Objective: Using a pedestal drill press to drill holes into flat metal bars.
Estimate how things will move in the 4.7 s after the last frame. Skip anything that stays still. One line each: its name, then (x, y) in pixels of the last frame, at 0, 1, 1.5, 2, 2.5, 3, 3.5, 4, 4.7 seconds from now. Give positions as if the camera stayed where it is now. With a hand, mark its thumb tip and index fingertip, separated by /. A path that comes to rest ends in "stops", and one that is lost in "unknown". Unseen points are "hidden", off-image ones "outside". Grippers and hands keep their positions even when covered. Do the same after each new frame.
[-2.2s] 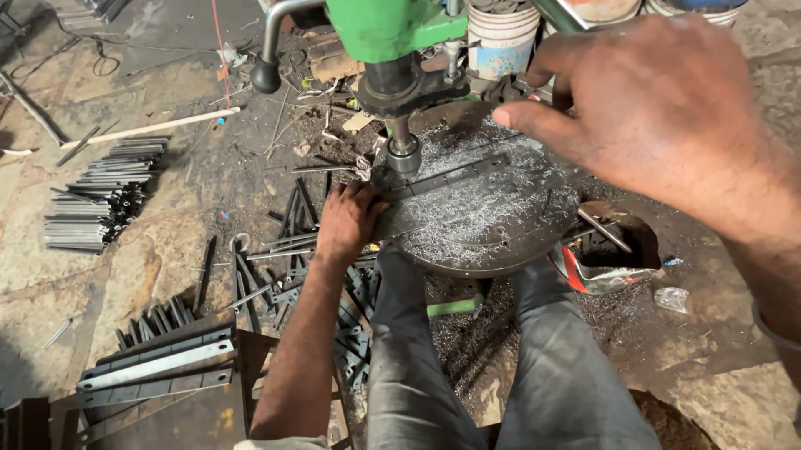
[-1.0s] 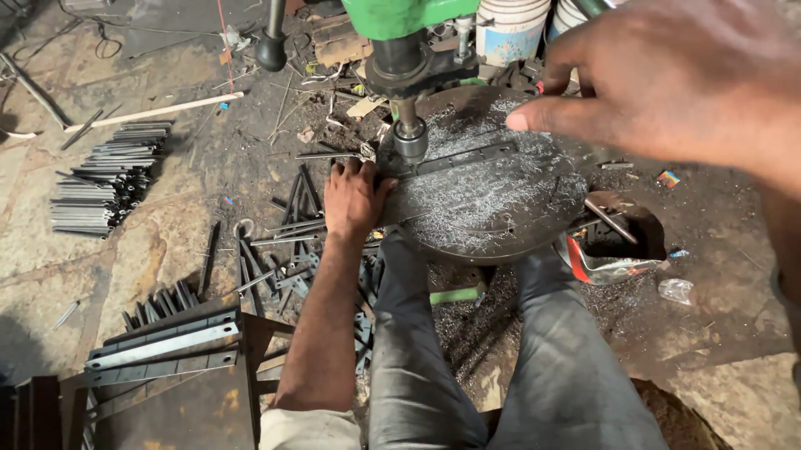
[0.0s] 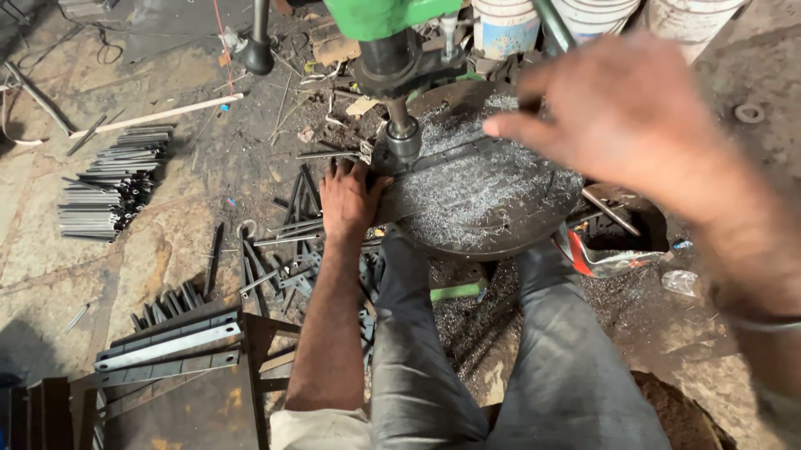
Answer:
drill press feed lever: (554, 25) (555, 0) (540, 1) (544, 7) (546, 5) (546, 9) (553, 6) stops
dark flat metal bar: (434, 159) (429, 163) (428, 162) (451, 157) (452, 156) stops
left hand: (390, 180)/(365, 171) (366, 158)/(357, 162) (363, 165)/(349, 180) (375, 162)/(357, 174) stops
right hand: (513, 130)/(541, 79) (504, 126)/(538, 102) (497, 139)/(524, 99) (500, 136)/(526, 119) (505, 132)/(530, 116) (506, 132)/(532, 118) (511, 136)/(531, 124) stops

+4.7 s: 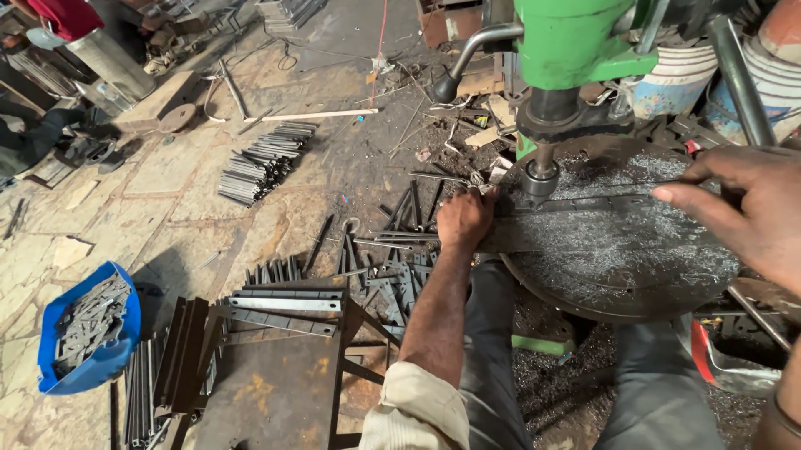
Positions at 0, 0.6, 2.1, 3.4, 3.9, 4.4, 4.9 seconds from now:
right hand: (659, 196)/(682, 190) (662, 200)/(705, 185) (663, 195)/(704, 182) (664, 198)/(707, 182) stops

